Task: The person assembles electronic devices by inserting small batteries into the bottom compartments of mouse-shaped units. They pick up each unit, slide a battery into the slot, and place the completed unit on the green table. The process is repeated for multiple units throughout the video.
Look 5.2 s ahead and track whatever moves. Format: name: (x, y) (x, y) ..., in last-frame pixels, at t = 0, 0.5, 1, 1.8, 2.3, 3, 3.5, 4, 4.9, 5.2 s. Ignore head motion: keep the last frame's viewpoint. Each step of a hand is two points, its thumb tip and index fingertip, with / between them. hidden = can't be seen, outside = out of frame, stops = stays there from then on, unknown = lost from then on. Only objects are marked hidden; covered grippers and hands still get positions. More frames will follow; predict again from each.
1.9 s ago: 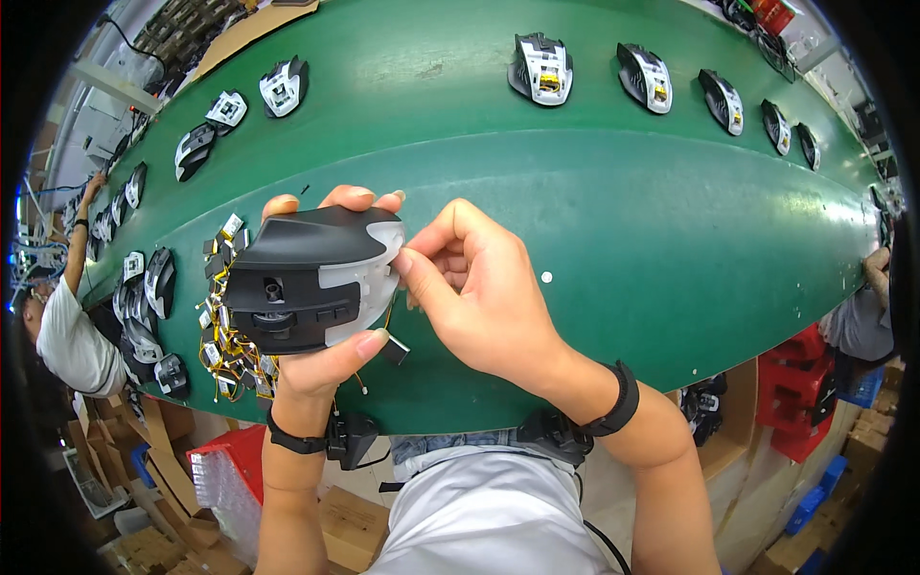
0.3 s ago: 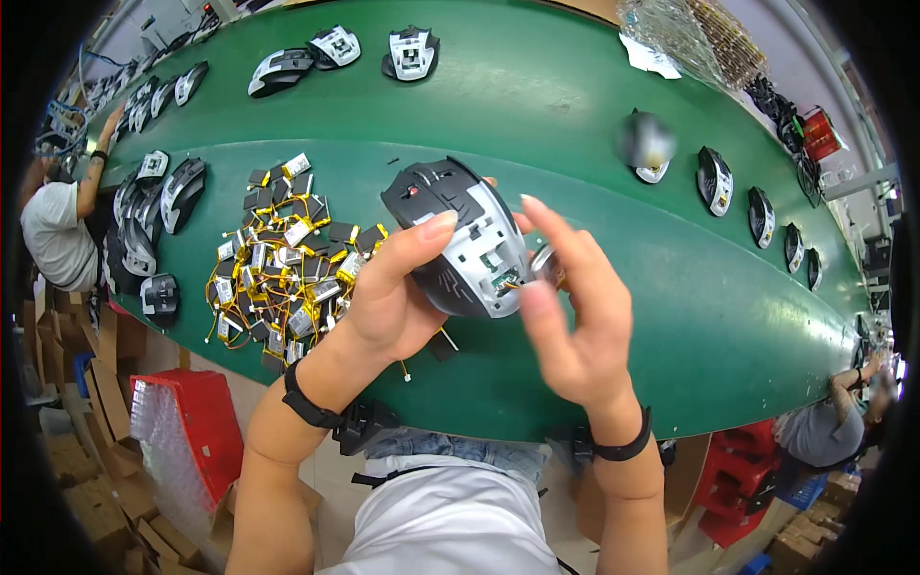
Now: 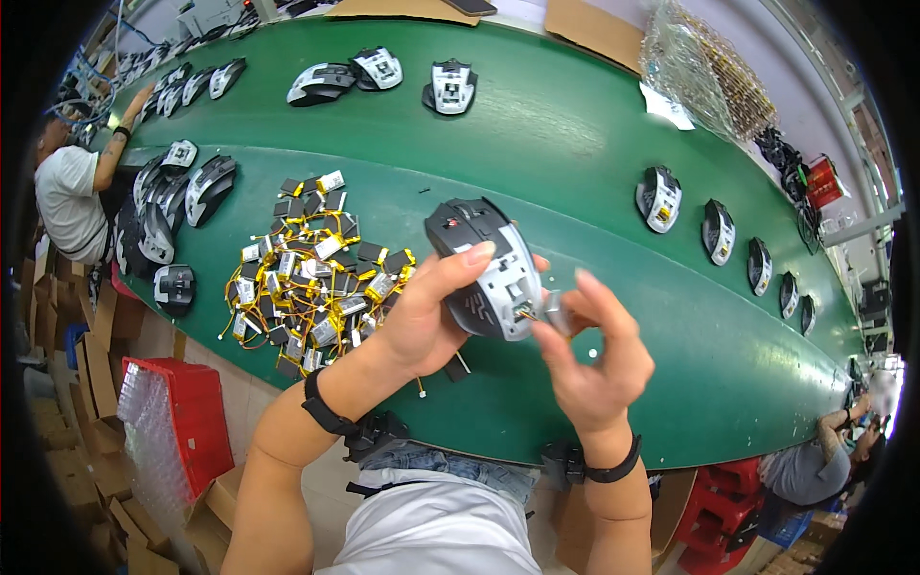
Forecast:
black and white computer mouse: (484, 269) (424, 276) (453, 297) (392, 275) (430, 289) (612, 182) (616, 191) stops
black and white computer mouse: (450, 88) (450, 88) (450, 88) (450, 88) (450, 88) (450, 88) (513, 87) (524, 249) (499, 271) (499, 273)
small battery with yellow tape and wires: (555, 309) (496, 304) (503, 333) (437, 310) (457, 345) (607, 195) stops
small battery with yellow tape and wires: (457, 367) (457, 367) (457, 367) (457, 367) (457, 367) (458, 358) (552, 319) (555, 345) hidden hidden
left hand: (483, 249)/(522, 232) (497, 241)/(525, 246) (525, 273)/(536, 272) (468, 233)/(501, 241) (440, 216)/(506, 223) (589, 147)/(562, 124) (513, 101)/(473, 68) (501, 215)/(506, 185) (475, 208)/(518, 226) (473, 205)/(516, 225)
right hand: (530, 328)/(568, 274) (532, 328)/(536, 296) (531, 338)/(547, 326) (511, 335)/(504, 307) (546, 328)/(543, 307) (485, 315)/(486, 309) (534, 267)/(529, 267) (535, 291)/(529, 294) (512, 331)/(518, 325) (510, 332)/(518, 325)

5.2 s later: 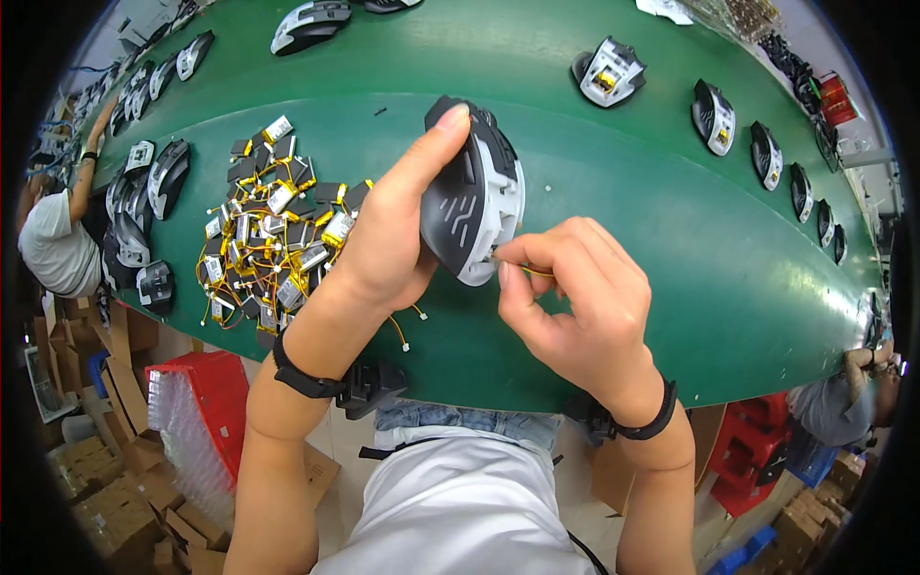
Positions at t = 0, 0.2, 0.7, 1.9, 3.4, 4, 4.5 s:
black and white computer mouse: (473, 191) (478, 195) (475, 193) (473, 207) (468, 191) (460, 188) (459, 179)
small battery with yellow tape and wires: hidden hidden hidden hidden (488, 260) (476, 263) (482, 219)
left hand: (439, 111)/(505, 130) (443, 118)/(506, 134) (434, 115)/(504, 132) (416, 123)/(499, 138) (408, 126)/(500, 124) (399, 115)/(497, 107) (401, 112)/(491, 115)
right hand: (515, 269)/(523, 261) (510, 277)/(514, 265) (513, 273)/(519, 263) (514, 287)/(512, 273) (492, 259)/(503, 220) (491, 289)/(499, 262) (509, 263)/(524, 244)

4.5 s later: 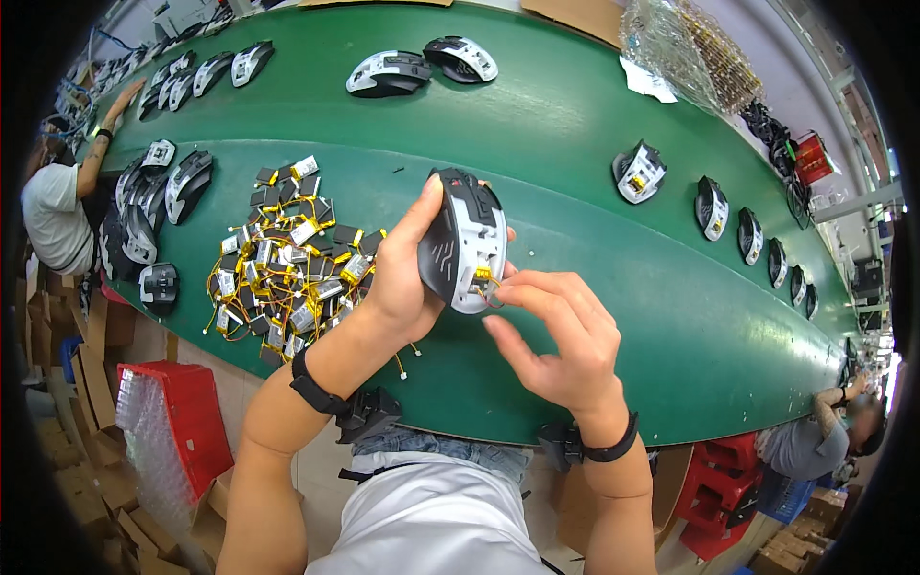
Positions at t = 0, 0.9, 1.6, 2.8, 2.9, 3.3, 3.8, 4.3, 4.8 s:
black and white computer mouse: (464, 240) (449, 231) (458, 240) (620, 182) stops
black and white computer mouse: (460, 59) (460, 59) (460, 59) (460, 59) (545, 68) (593, 150) (628, 142) (523, 250) (464, 260)
small battery with yellow tape and wires: (483, 275) (475, 254) (483, 272) (616, 190) stops
small battery with yellow tape and wires: hidden hidden hidden (466, 267) (487, 249) (521, 245) (543, 250) (579, 301) hidden
left hand: (424, 179)/(493, 189) (395, 181)/(461, 176) (409, 184)/(481, 185) (528, 70)/(521, 27) (501, 81)/(481, 39) (497, 122)/(537, 114) (553, 154)/(513, 94) (483, 196)/(501, 172) (450, 190)/(489, 185)
right hand: (497, 310)/(511, 296) (481, 329)/(481, 277) (496, 320)/(482, 287) (479, 268)/(483, 257) (510, 242)/(514, 231) (532, 224)/(530, 213) (557, 218)/(549, 214) (538, 277)/(544, 272) (493, 306)/(494, 304)

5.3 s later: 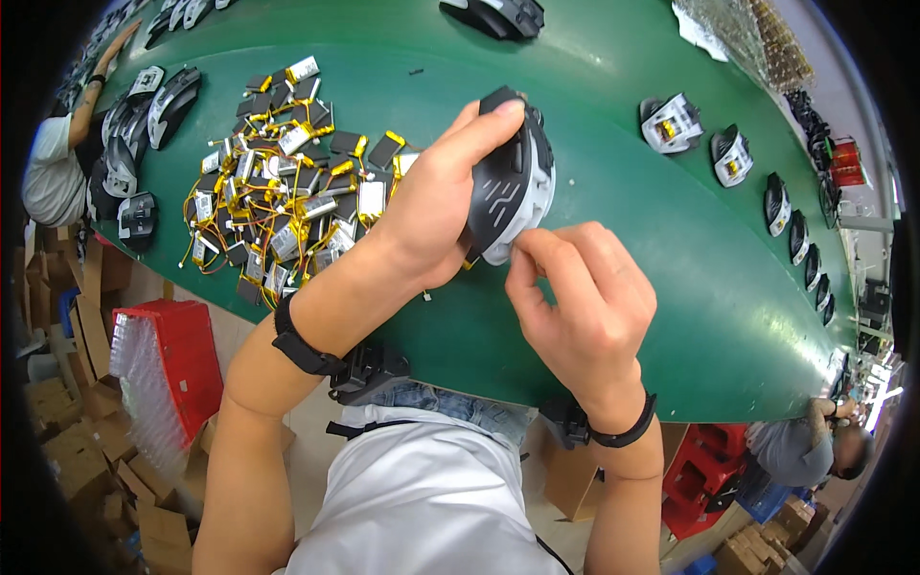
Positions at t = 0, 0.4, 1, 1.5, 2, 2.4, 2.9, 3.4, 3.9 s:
black and white computer mouse: (510, 178) (492, 160) (495, 117) (542, 129) (464, 107) (511, 150) (472, 143) (481, 133) (520, 155)
small battery with yellow tape and wires: hidden hidden (566, 287) (512, 316) (518, 288) (578, 179) (481, 214) (483, 226) (518, 216)
left hand: (499, 104)/(540, 113) (460, 92)/(515, 95) (393, 56)/(486, 29) (453, 138)/(507, 10) (348, 59)/(450, 12) (441, 89)/(500, 80) (419, 94)/(483, 88) (425, 78)/(504, 74) (460, 95)/(529, 98)
right hand: (535, 249)/(537, 246) (511, 263)/(512, 247) (520, 256)/(551, 200) (502, 264)/(477, 248) (483, 276)/(465, 257) (581, 208)/(568, 167) (500, 244)/(504, 203) (482, 254)/(504, 231) (511, 232)/(545, 226)

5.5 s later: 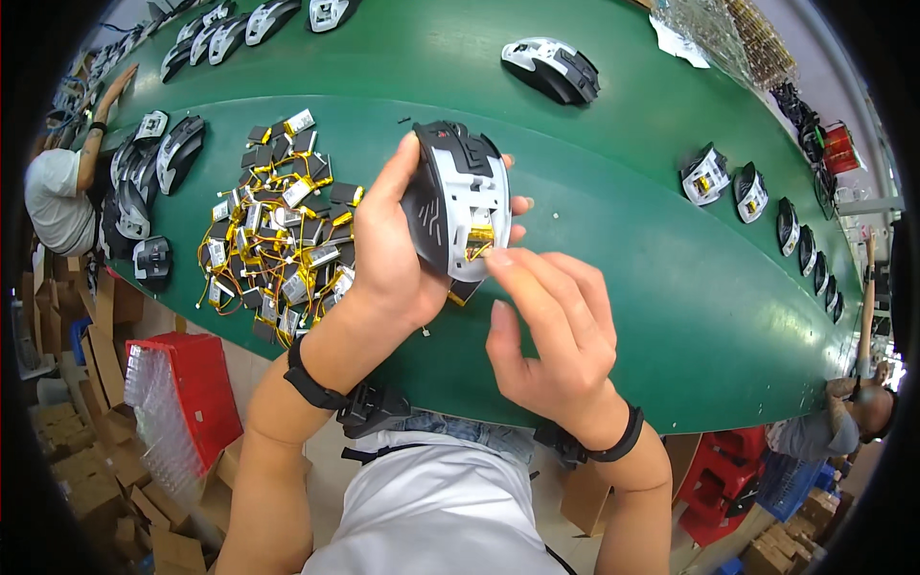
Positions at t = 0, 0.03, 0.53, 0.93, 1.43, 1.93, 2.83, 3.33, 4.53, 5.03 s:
black and white computer mouse: (459, 201) (459, 204) (462, 209) (458, 210) (455, 200) (478, 195) (735, 185) stops
black and white computer mouse: (551, 70) (551, 70) (551, 70) (551, 70) (551, 70) (551, 70) (571, 89) (587, 59) (523, 235) (515, 239)
small battery with yellow tape and wires: (482, 234) (481, 237) (487, 240) (482, 240) (473, 234) (487, 278) (737, 197) stops
left hand: (405, 135)/(485, 135) (407, 139)/(485, 137) (408, 150)/(477, 147) (406, 151)/(475, 145) (404, 139)/(480, 133) (433, 86)/(531, 102) (609, 113)/(606, 48) (628, 27)/(601, 21) (491, 152)/(555, 156) (489, 163)/(542, 169)
right hand: (508, 301)/(496, 259) (508, 304)/(494, 262) (503, 307)/(492, 265) (501, 310)/(485, 263) (505, 313)/(483, 278) (491, 295)/(496, 267) (486, 270)/(498, 252) (505, 266)/(523, 257) (539, 319)/(553, 309) (537, 313)/(546, 303)

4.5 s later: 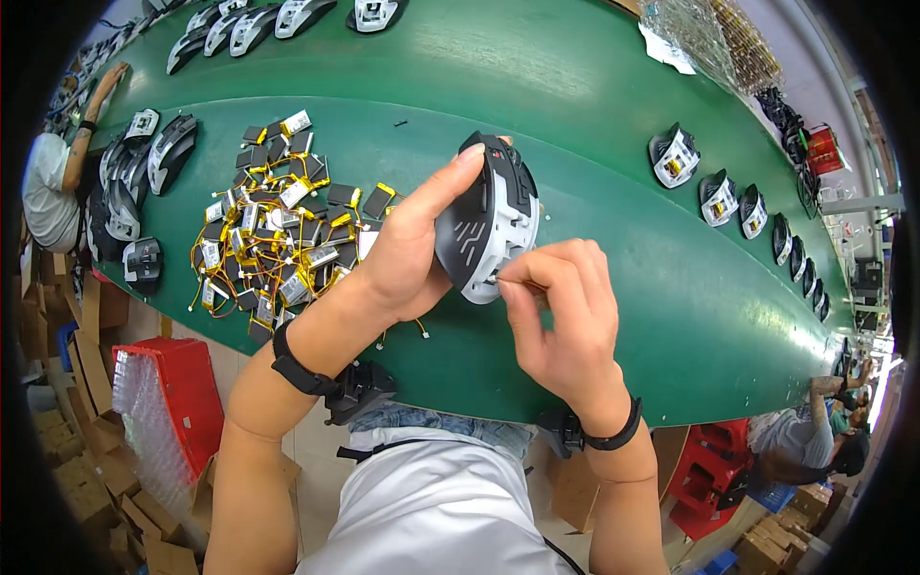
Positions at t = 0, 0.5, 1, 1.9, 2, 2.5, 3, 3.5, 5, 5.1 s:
black and white computer mouse: (489, 218) (483, 222) (480, 222) (469, 226) (473, 230) (417, 181) (462, 215) (459, 211) stops
small battery with yellow tape and wires: hidden hidden (516, 329) (525, 308) (526, 306) (532, 292) (479, 282) (472, 279) (472, 242) (474, 245)
left hand: (456, 145)/(514, 147) (455, 155)/(504, 159) (456, 159)/(496, 161) (434, 256)/(466, 95) (447, 263)/(473, 95) (358, 129)/(437, 90) (412, 153)/(480, 141) (413, 149)/(481, 138) (407, 145)/(479, 150) (408, 147)/(481, 153)
right hand: (504, 288)/(514, 277) (502, 284)/(509, 273) (489, 303)/(486, 286) (485, 296)/(464, 297) (485, 295)/(465, 295) (519, 299)/(506, 257) (487, 281)/(495, 250) (475, 300)/(486, 267) (495, 297)/(479, 268) (496, 297)/(480, 269)

